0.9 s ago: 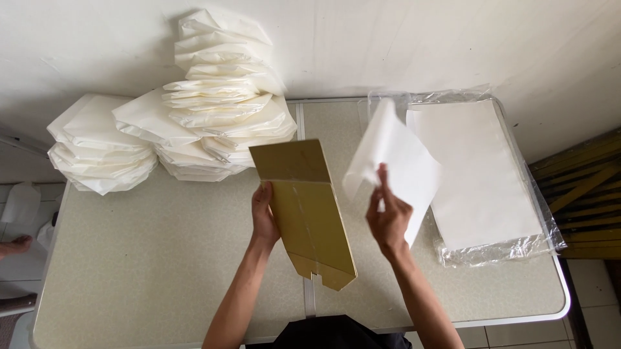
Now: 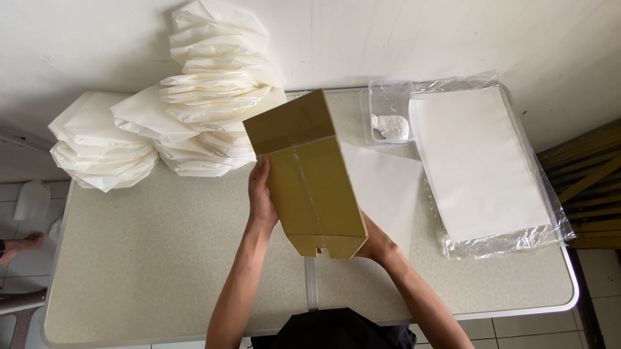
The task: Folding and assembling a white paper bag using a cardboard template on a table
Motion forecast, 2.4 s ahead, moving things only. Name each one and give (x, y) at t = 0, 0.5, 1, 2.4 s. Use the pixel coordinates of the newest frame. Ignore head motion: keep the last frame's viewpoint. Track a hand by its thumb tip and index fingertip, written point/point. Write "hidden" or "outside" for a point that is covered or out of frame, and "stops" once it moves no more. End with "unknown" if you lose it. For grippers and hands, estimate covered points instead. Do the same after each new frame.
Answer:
yellow cardboard template: (306, 174) (330, 194) (332, 198) (329, 186)
white paper sheet: (367, 199) (326, 198) (326, 198) (323, 207)
left hand: (268, 149)/(280, 152) (319, 179)/(303, 161) (312, 186)/(291, 160) (295, 186)/(295, 177)
right hand: (340, 224)/(327, 219) (418, 172)/(423, 159) (400, 171)/(399, 162) (357, 178)/(369, 153)

